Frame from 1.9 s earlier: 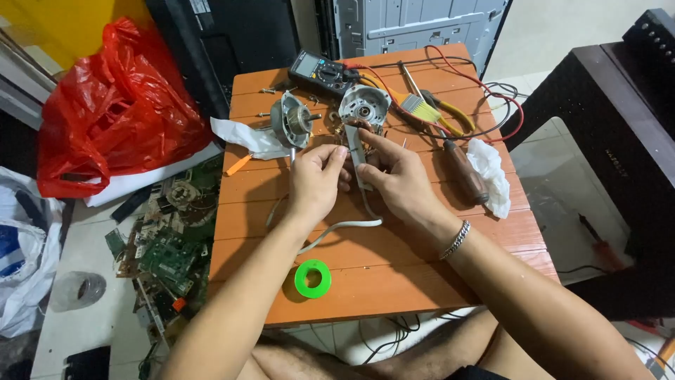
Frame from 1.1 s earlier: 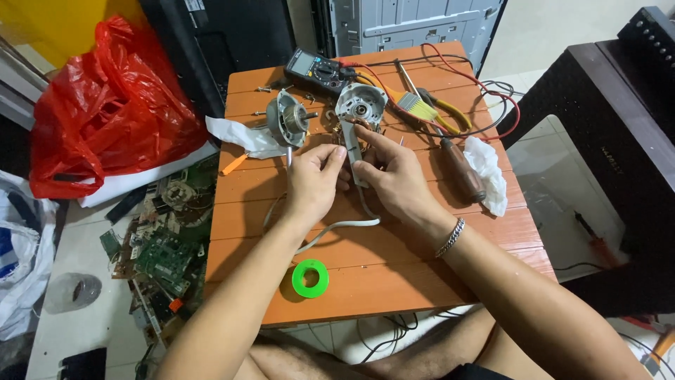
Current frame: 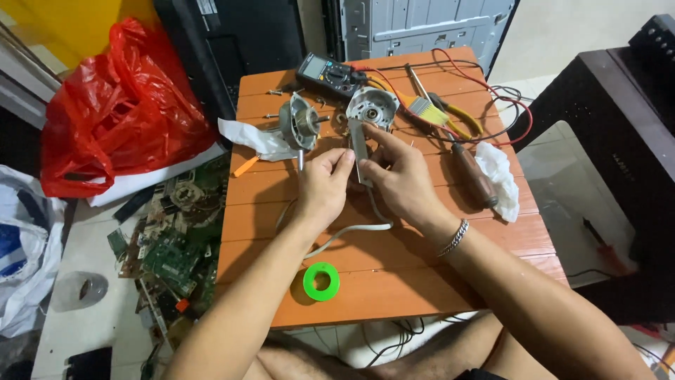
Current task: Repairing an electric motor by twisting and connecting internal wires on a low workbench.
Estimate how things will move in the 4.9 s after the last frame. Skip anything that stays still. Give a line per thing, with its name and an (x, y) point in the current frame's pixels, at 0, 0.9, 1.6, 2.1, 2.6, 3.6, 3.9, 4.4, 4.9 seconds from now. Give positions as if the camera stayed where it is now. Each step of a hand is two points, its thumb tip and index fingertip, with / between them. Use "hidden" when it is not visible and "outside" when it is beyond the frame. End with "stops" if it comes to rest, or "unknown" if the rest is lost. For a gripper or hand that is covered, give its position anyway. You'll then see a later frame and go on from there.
flat metal cutter blade: (360, 151) (404, 148) hidden hidden hidden hidden hidden hidden hidden
left hand: (349, 157)/(357, 156) (359, 158)/(355, 150) (356, 159)/(356, 151) (355, 161)/(357, 153) (353, 161)/(358, 154) (363, 153)/(366, 153) (363, 157)/(363, 163) stops
right hand: (365, 168)/(366, 130) (419, 160)/(422, 154) (366, 161)/(365, 152) (365, 162)/(364, 154) (366, 166)/(363, 158) (352, 157)/(361, 146) (354, 143)/(373, 150) (375, 158)/(377, 156) (373, 162)/(380, 155)

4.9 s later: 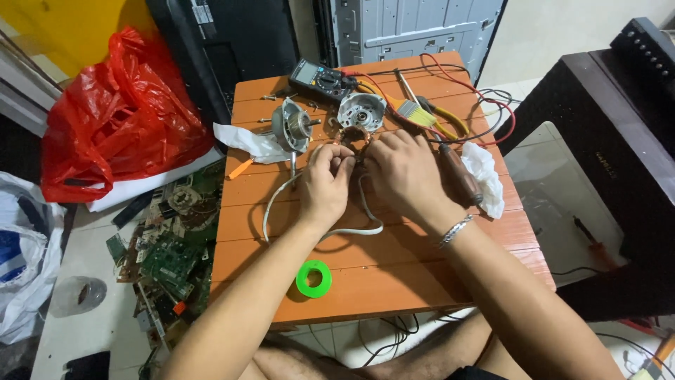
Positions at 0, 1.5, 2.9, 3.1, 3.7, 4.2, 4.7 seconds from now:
right hand: (366, 162)/(374, 155) (370, 153)/(370, 144) (357, 174)/(362, 159) (354, 173)/(362, 158) (361, 164)/(351, 156) (362, 168)/(359, 155) (370, 165)/(371, 163)

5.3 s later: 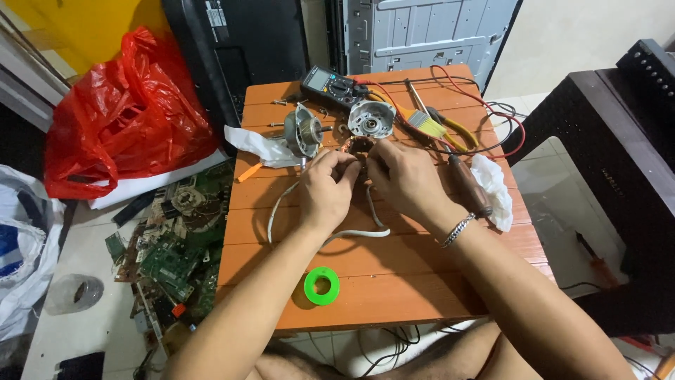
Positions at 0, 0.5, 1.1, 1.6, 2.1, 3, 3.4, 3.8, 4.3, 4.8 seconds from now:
right hand: (370, 163)/(372, 160) (364, 171)/(370, 173) (370, 172)/(354, 157) (369, 172)/(363, 163) (369, 167)/(367, 160) (371, 177)/(377, 165) (385, 170)/(378, 170) (367, 170)/(358, 162) (365, 169)/(362, 164) (373, 182)/(378, 173)

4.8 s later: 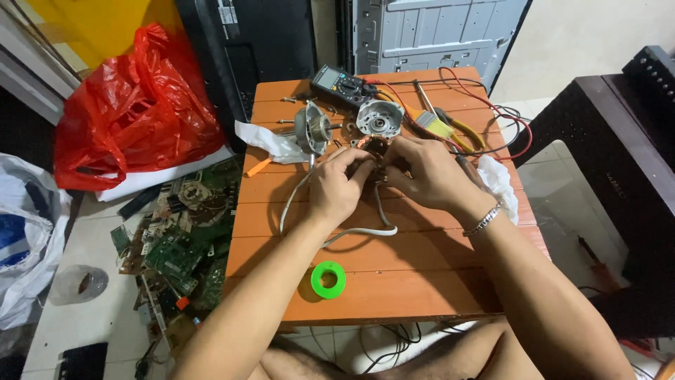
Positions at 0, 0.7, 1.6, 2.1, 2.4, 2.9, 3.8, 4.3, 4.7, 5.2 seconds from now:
right hand: (386, 176)/(392, 167) (441, 144)/(441, 147) (385, 148)/(393, 145) (403, 127)/(401, 150) (385, 148)/(393, 152) (388, 141)/(383, 144) (415, 116)/(423, 137) (378, 156)/(381, 145) (385, 155)/(381, 153) (382, 149)/(391, 162)

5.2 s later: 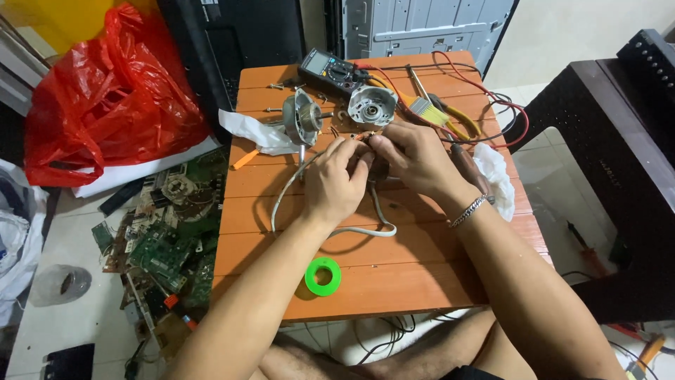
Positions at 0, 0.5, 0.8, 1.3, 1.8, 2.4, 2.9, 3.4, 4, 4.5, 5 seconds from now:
yellow-handled cutting pliers: (454, 115) (454, 115) (454, 115) (451, 119) (450, 120) (449, 81) (410, 97) (380, 150) (378, 157) (377, 156) (398, 146)
left hand: (367, 161)/(368, 153) (369, 155)/(367, 153) (368, 154)/(367, 153) (363, 142)/(364, 145) (350, 147)/(359, 139) (361, 154)/(360, 153) (360, 153)/(357, 154) (359, 154)/(359, 159) stops
right hand: (375, 142)/(385, 156) (375, 144)/(378, 141) (406, 111)/(403, 111) (432, 132)/(439, 112) (459, 116)/(461, 105) (455, 88)/(453, 83) (438, 97)/(423, 115) (400, 164)/(406, 158) (395, 168)/(405, 162) (389, 164)/(399, 157) (398, 159)/(414, 138)

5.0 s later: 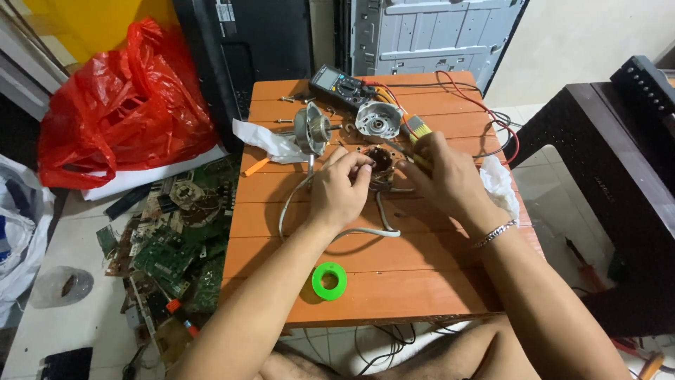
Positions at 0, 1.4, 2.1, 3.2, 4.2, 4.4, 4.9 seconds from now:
yellow-handled cutting pliers: (411, 155) (396, 166) (391, 170) stops
right hand: (404, 170)/(420, 150) (408, 180)/(417, 179) (402, 185)/(415, 182) (400, 184)/(416, 182) (399, 186)/(413, 184) (400, 186)/(415, 184) (396, 177)/(417, 179)

